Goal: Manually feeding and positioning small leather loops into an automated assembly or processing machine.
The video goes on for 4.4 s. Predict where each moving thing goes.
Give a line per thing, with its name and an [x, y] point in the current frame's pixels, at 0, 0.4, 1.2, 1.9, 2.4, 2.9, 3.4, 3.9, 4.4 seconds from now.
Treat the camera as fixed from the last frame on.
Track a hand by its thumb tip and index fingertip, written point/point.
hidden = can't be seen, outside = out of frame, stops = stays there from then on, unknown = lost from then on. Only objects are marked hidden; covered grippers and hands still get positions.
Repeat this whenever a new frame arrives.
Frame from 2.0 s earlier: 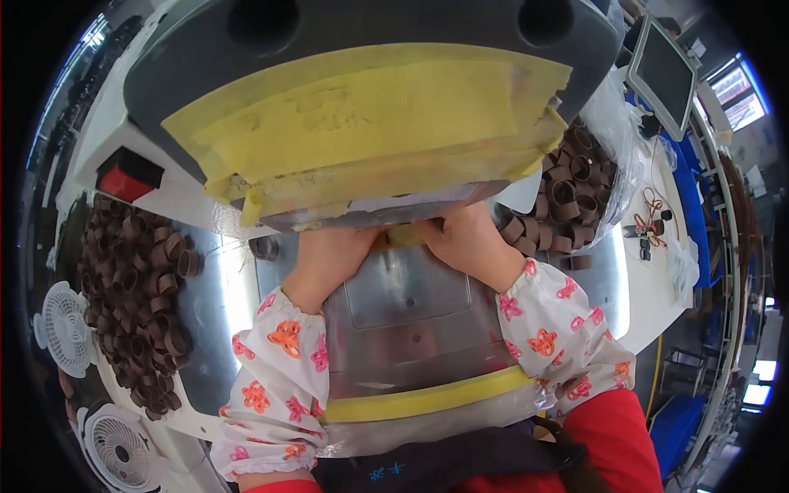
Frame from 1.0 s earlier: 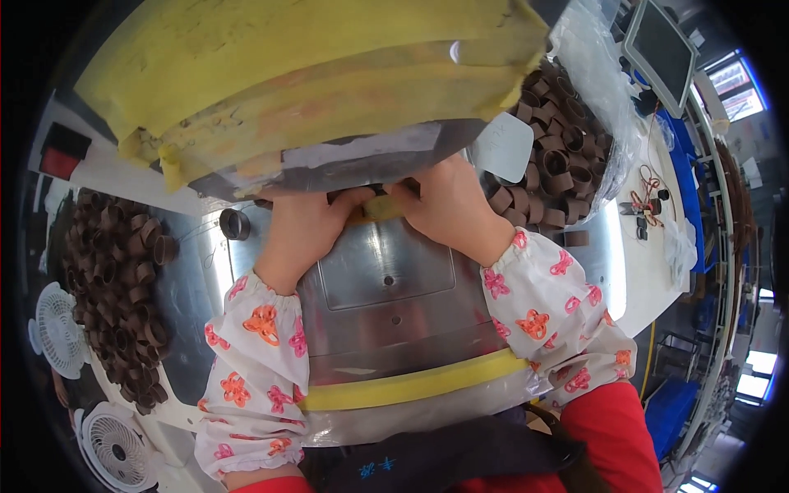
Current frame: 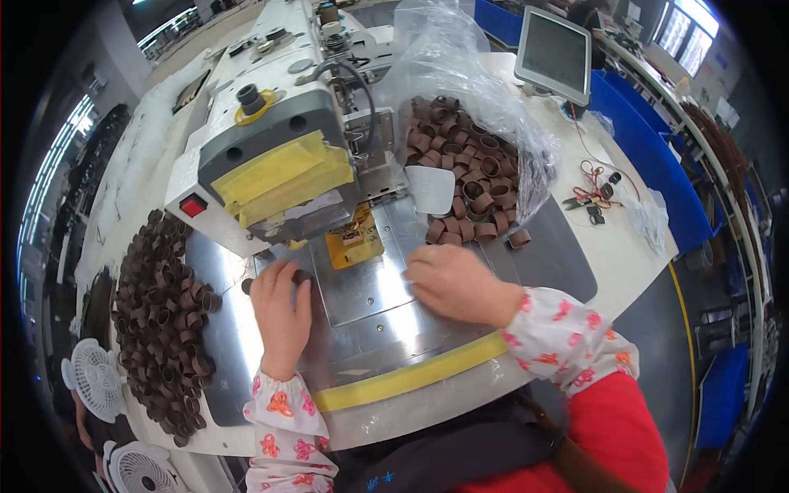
brown leather loop: [300, 279] [292, 274] [279, 266] stops
brown leather loop: hidden hidden [405, 242] [364, 259] [358, 251] [351, 251] [345, 254] hidden hidden
left hand: [303, 284]/[294, 263] [335, 252]/[330, 241] [360, 239]/[358, 230] [339, 250]/[335, 238] [356, 264]/[344, 255] [352, 266]/[344, 264] [345, 264]/[337, 254] [339, 256]/[341, 251] [335, 262]/[337, 251]
right hand: [420, 287]/[418, 279] [530, 235]/[518, 226] [408, 243]/[406, 237] [375, 250]/[377, 241] [373, 247]/[375, 238] [362, 260]/[355, 239] [362, 252]/[361, 246] [364, 240]/[350, 231] [369, 244]/[357, 233]

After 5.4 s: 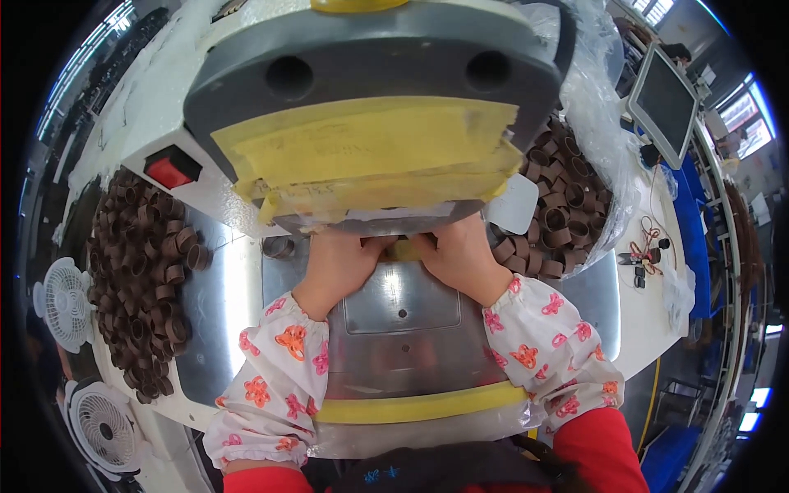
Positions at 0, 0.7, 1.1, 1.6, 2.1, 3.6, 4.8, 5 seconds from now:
brown leather loop: hidden [397, 245] [400, 262] hidden hidden hidden [327, 242] [327, 242]
left hand: [386, 238]/[383, 225] [397, 263]/[388, 259] [378, 246]/[373, 249] [385, 244]/[379, 241] [379, 240]/[382, 226] [380, 240]/[380, 230] [272, 239]/[252, 216] [286, 212]/[269, 182]
right hand: [420, 232]/[419, 230] [405, 264]/[404, 252] [404, 278]/[397, 261] [421, 235]/[418, 229] [424, 233]/[413, 217] [418, 228]/[422, 229] [623, 349]/[674, 288] unknown

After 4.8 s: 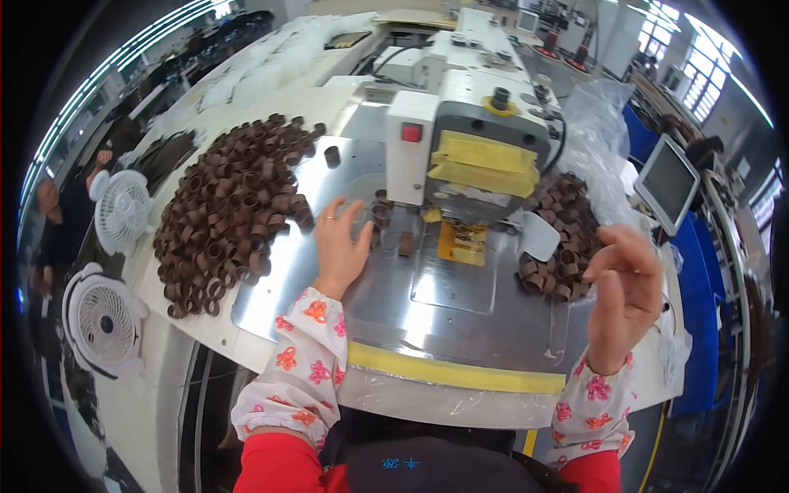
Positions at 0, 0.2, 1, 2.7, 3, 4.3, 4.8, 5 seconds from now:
brown leather loop: hidden hidden hidden hidden hidden [577, 282] [478, 273] [472, 262]
left hand: [367, 227]/[359, 204] [380, 213]/[374, 188] [401, 230]/[394, 205] [446, 247]/[446, 238] [454, 255]/[455, 238] [454, 246]/[454, 234] [441, 247]/[446, 240] [456, 263]/[456, 254]
right hand: [597, 274]/[617, 234] [701, 352]/[752, 271] [717, 387]/[763, 305] [573, 252]/[575, 252] [557, 252]/[560, 250] [579, 291]/[578, 270] [489, 268]/[482, 251] [476, 266]/[475, 247]

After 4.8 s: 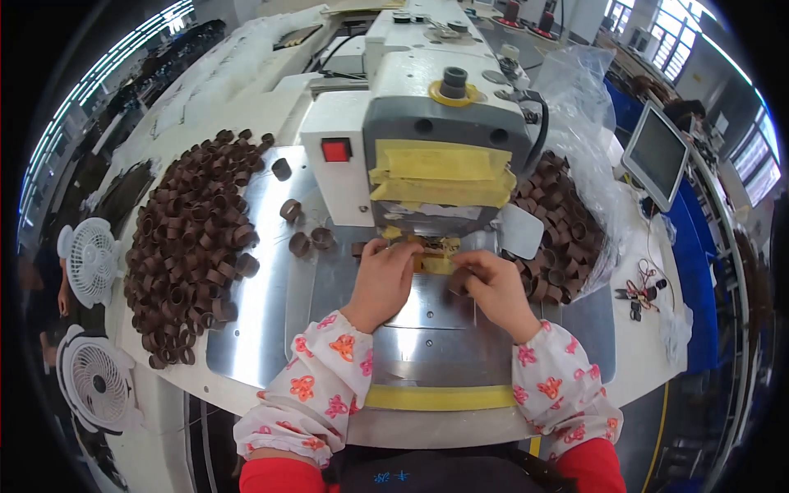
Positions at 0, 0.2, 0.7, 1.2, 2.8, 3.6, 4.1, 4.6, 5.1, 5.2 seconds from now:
brown leather loop: [460, 282] [453, 269] [451, 274] [451, 272] [434, 270] [459, 251] [454, 258] [435, 254] [442, 262] hidden
left hand: [415, 259]/[421, 250] [434, 274]/[433, 264] [443, 285]/[438, 277] [450, 279]/[444, 267] [431, 276]/[426, 263] [452, 264]/[440, 255] [448, 271]/[439, 262] [429, 262]/[421, 256] stops
right hand: [471, 276]/[462, 258] [458, 273]/[454, 252] [457, 274]/[453, 262] [460, 270]/[462, 262] [444, 279]/[447, 263] [461, 264]/[463, 252] [462, 266]/[464, 261] [448, 260]/[451, 257] [456, 258]/[455, 256] [457, 256]/[456, 254]

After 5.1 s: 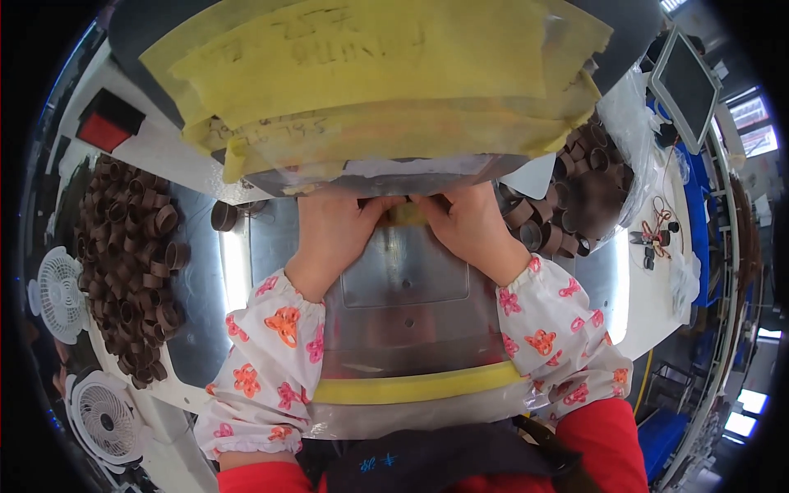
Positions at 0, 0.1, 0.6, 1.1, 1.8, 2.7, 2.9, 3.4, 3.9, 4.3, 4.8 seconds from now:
brown leather loop: [407, 198] hidden hidden hidden [410, 185] [385, 278] [413, 233] [403, 196] hidden hidden hidden
left hand: [394, 198]/[380, 194] [393, 197]/[378, 192] [393, 200]/[382, 179] [392, 200]/[385, 175] [407, 196]/[393, 172] [414, 217]/[419, 211] [398, 209]/[399, 200] [390, 206]/[381, 192] [388, 198]/[384, 178] stops
right hand: [425, 192]/[424, 190] [427, 189]/[425, 187] [427, 191]/[426, 189] [424, 190]/[424, 191] [433, 192]/[436, 187] [416, 265]/[406, 262] [422, 238]/[413, 217] [425, 197]/[424, 193] [429, 190]/[417, 175] [430, 196]/[425, 182] [422, 193]/[423, 187]

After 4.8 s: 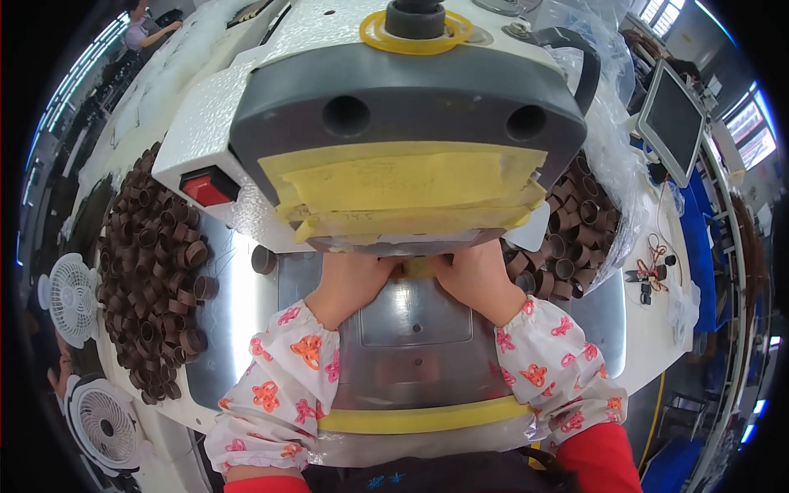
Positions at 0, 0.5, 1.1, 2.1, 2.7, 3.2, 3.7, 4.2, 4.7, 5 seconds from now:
brown leather loop: hidden [417, 246] [281, 345] [281, 345] [281, 345] hidden hidden hidden hidden hidden
brown leather loop: hidden hidden hidden hidden hidden hidden hidden hidden [506, 142] [522, 158]
left hand: [400, 253]/[398, 232] [410, 249]/[400, 230] [332, 287]/[319, 268] [230, 271]/[227, 249] [290, 226]/[279, 210] [200, 239]/[192, 225] [330, 252]/[325, 229] [336, 244]/[340, 229] [391, 248]/[389, 231] [386, 243]/[385, 233]
right hand: [433, 249]/[434, 244] [435, 246]/[435, 246] [430, 341]/[419, 320] unknown

